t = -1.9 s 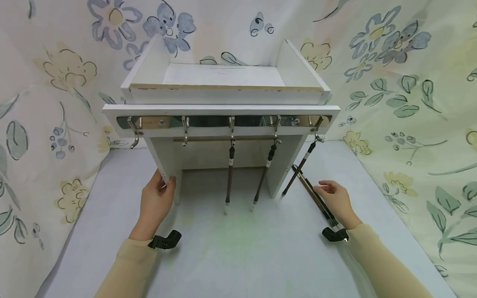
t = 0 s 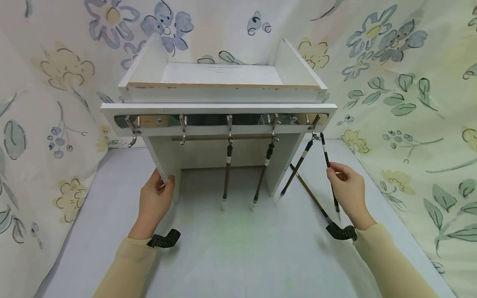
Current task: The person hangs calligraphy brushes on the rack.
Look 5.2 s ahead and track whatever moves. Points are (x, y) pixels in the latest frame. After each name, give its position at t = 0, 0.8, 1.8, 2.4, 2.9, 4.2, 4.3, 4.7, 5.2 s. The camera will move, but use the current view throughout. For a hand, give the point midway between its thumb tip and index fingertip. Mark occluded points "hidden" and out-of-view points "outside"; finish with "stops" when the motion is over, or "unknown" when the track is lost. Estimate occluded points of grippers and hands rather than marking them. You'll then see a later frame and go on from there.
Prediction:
dark-handled calligraphy brush: (330, 175) (334, 165) (275, 177) (253, 180) (239, 185) (220, 185) (220, 185) (221, 184) (218, 185)
right hand: (329, 167) (334, 166) (276, 182) (254, 186) (238, 190) (217, 187) (217, 187) (218, 185) (215, 188)

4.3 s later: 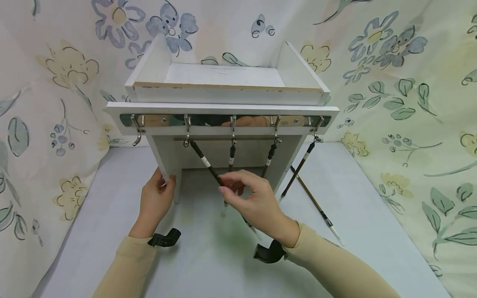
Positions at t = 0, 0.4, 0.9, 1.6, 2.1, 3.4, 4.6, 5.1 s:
dark-handled calligraphy brush: (222, 185) (224, 183) (221, 185) (224, 185) (207, 184) (196, 180) (195, 177) (195, 177)
right hand: (220, 186) (221, 185) (218, 188) (222, 188) (207, 194) (198, 189) (246, 191) (287, 187)

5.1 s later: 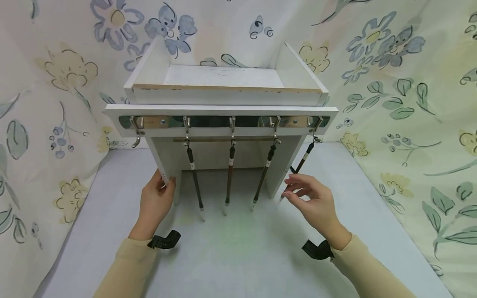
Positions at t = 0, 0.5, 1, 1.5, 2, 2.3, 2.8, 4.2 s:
brown-handled calligraphy brush: (294, 171) (294, 171) (294, 171) (294, 171) (316, 200) (315, 200) (317, 200) (343, 173)
right hand: (287, 188) (303, 186) (308, 183) (309, 186) (308, 188) (307, 189) (307, 189) (332, 171)

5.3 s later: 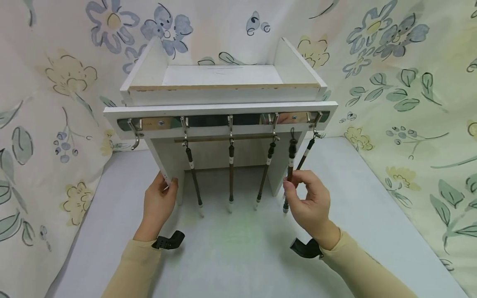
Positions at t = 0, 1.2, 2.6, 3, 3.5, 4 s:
brown-handled calligraphy brush: (289, 175) (200, 182) (189, 180) (185, 185) (174, 186) hidden
right hand: (289, 178) (201, 189) (188, 187) (193, 201) (188, 211) unknown

